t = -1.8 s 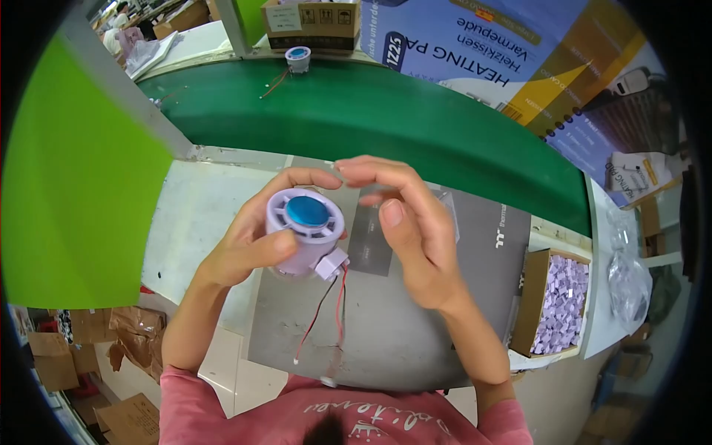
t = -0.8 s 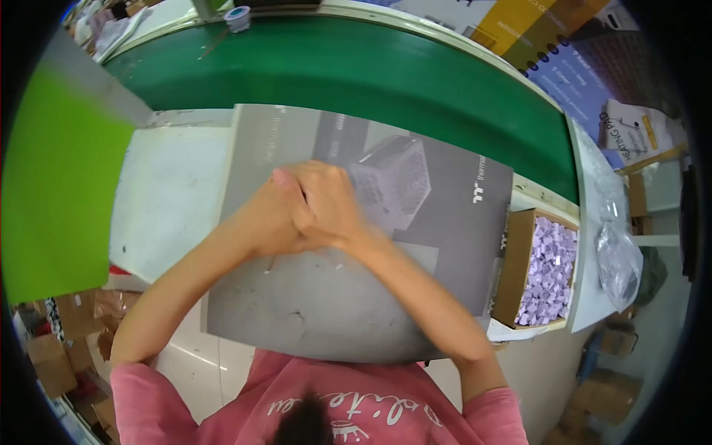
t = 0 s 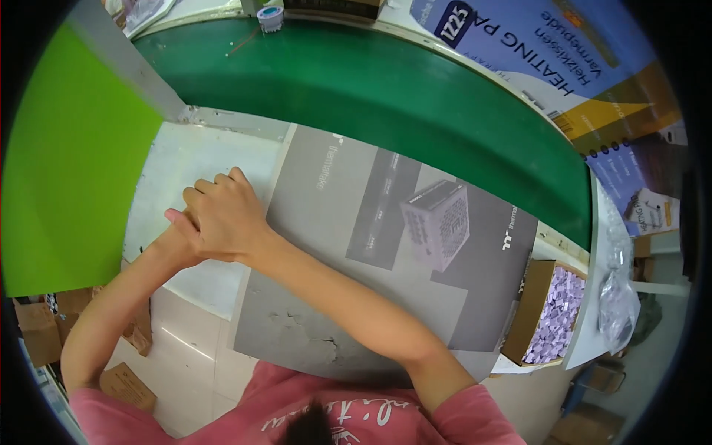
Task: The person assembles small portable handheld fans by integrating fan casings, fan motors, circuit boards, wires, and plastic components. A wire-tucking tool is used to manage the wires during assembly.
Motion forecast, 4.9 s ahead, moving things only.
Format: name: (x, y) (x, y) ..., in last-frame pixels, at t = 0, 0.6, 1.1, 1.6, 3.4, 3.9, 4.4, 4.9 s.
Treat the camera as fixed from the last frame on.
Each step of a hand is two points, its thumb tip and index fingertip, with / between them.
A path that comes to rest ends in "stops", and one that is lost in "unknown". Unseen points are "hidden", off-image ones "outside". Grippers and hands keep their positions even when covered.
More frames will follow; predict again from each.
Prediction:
lilac fan head with blue cap and wires: hidden (207, 176) (231, 242) (233, 106) (364, 301) (393, 377) (354, 304) (162, 339)
left hand: (278, 224)/(282, 192) (234, 225)/(211, 147) (300, 290)/(246, 173) (241, 107)/(241, 77) (382, 371)/(427, 186) (409, 395)/(467, 265) (373, 352)/(356, 224) (206, 371)/(163, 314)
right hand: (175, 217)/(200, 213) (226, 164)/(237, 119) (320, 223)/(328, 142) (274, 50)/(270, 16) (438, 397)/(480, 413) (454, 358)/(491, 358) (429, 316)/(430, 296) (298, 360)/(285, 344)

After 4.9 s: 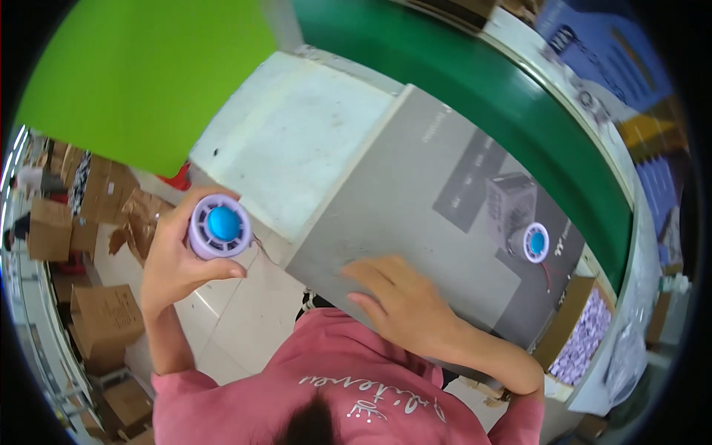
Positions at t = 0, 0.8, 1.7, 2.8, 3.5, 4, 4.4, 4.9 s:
lilac fan head with blue cap and wires: (219, 228) (276, 264) (281, 260) (253, 281) (265, 271) (270, 263) stops
left hand: (255, 277)/(230, 206) (302, 257)/(267, 243) (302, 254)/(268, 236) (270, 274)/(243, 271) (295, 266)/(261, 252) (301, 254)/(264, 241) (301, 255)/(266, 238) (305, 254)/(264, 244)
right hand: (356, 297)/(351, 274) (320, 251)/(308, 236) (321, 251)/(312, 238) (282, 275)/(265, 251) (278, 240)/(274, 238) (275, 225)/(278, 225) stops

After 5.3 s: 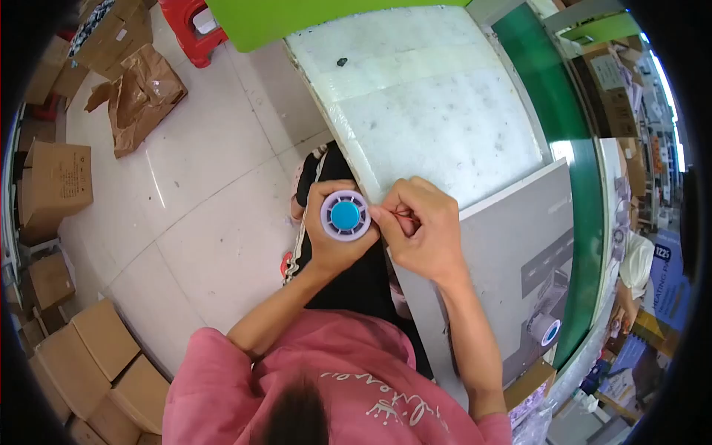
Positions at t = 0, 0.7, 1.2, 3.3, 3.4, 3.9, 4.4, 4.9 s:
lilac fan head with blue cap and wires: (345, 216) (335, 256) (457, 296) (519, 415) (534, 414) (531, 416) (535, 417) (540, 423)
left hand: (378, 215)/(351, 187) (374, 253)/(334, 222) (473, 341)/(464, 233) (513, 418)/(539, 417) (512, 427)/(552, 413) (524, 424)/(548, 414) (497, 432)/(552, 408) outside/(558, 401)
right hand: (383, 208)/(398, 214) (396, 210)/(402, 211) (484, 331)/(512, 319) (547, 383)/(549, 378) (546, 394)/(555, 390) (533, 410)/(546, 412) (539, 425)/(562, 422) (566, 415)/(568, 415)

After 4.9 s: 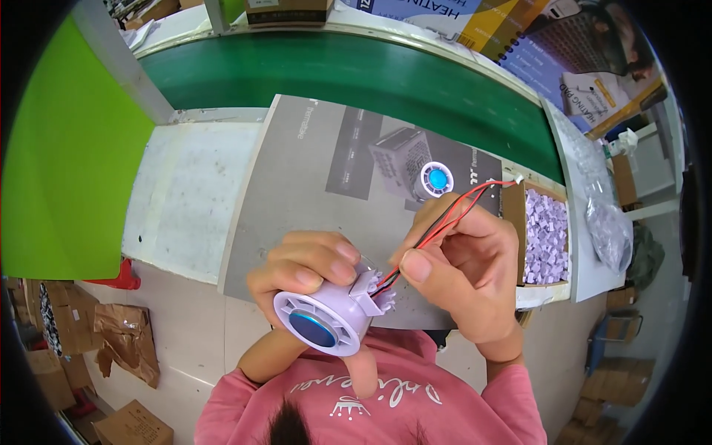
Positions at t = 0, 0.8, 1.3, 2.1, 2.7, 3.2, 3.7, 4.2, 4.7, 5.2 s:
lilac fan head with blue cap and wires: (328, 314) (338, 270) (343, 269) (355, 240) (372, 219) (260, 48) (220, 67) (265, 52) stops
lilac fan head with blue cap and wires: (435, 180) (435, 180) (435, 180) (435, 180) (435, 180) (435, 180) (435, 180) (409, 187) (381, 195) (351, 203)
small lilac plastic hinge piece: hidden hidden hidden hidden hidden hidden hidden hidden (502, 197) (443, 147)
left hand: (373, 370)/(303, 280) (216, 317)/(357, 227) (213, 287)/(362, 231) (268, 339)/(353, 202) (305, 349)/(364, 190) (262, 59)/(248, 37) (225, 68)/(211, 59) (414, 212)/(425, 196) (371, 195)/(371, 189) (413, 175)/(423, 182)
right hand: (398, 264)/(412, 259) (383, 243)/(393, 236) (384, 254)/(388, 237) (404, 230)/(411, 222) (418, 217)/(420, 207) (505, 220)/(510, 201) (548, 231)/(552, 221) (519, 226)/(527, 221) (507, 199)/(503, 187) (446, 158)/(439, 131)

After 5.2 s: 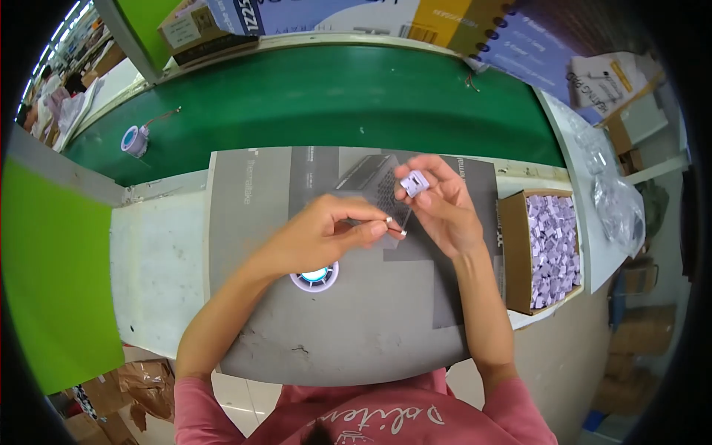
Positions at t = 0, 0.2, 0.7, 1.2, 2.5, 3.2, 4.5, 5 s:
lilac fan head with blue cap and wires: (315, 275) (314, 277) (312, 266) (313, 270) (322, 269) (316, 260) (319, 255) (322, 229)
small lilac plastic hinge piece: (415, 184) (406, 187) (394, 198) (389, 203) (374, 242) (347, 249) (343, 249) (355, 220)
left hand: (381, 229)/(397, 231) (373, 219)/(377, 226) (367, 208)/(369, 208) (369, 212)/(372, 218) (343, 277)/(341, 228) (340, 293)/(322, 237) (344, 277)/(325, 233) (344, 256)/(338, 198)
right hand: (420, 199)/(407, 161) (414, 204)/(403, 165) (396, 216)/(393, 179) (397, 209)/(386, 188) (388, 254)/(375, 235) (359, 261)/(349, 243) (353, 253)/(342, 241) (452, 243)/(456, 218)

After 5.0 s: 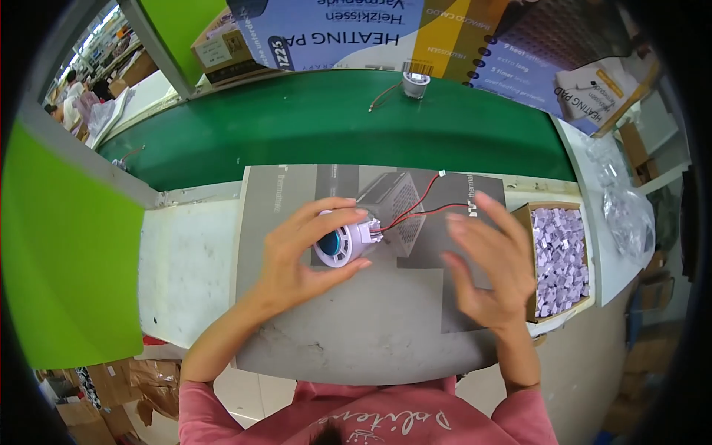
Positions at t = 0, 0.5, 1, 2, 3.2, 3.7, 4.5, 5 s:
lilac fan head with blue cap and wires: (343, 238) (336, 188) (249, 138) (204, 141) stops
lilac fan head with exposed circuit board: (415, 83) (415, 83) (415, 83) (407, 218) (330, 318) (320, 308) (315, 293) (321, 290)
small lilac plastic hinge piece: (372, 230) (362, 179) (294, 156) (214, 133) stops
small lilac plastic hinge piece: hidden hidden hidden (551, 249) (400, 220) (396, 212) (401, 226) (393, 230)
left hand: (361, 261)/(357, 210) (350, 202)/(350, 163) (273, 128)/(259, 103) (336, 244)/(383, 237) (345, 273)/(332, 252) (380, 246)/(383, 252) stops
right hand: (455, 250)/(456, 227) (543, 257)/(546, 250) (543, 275)/(542, 263) (548, 262)/(556, 242) (399, 223)/(393, 212) (397, 221)/(397, 200) (406, 236)/(401, 211) (399, 240)/(392, 215)

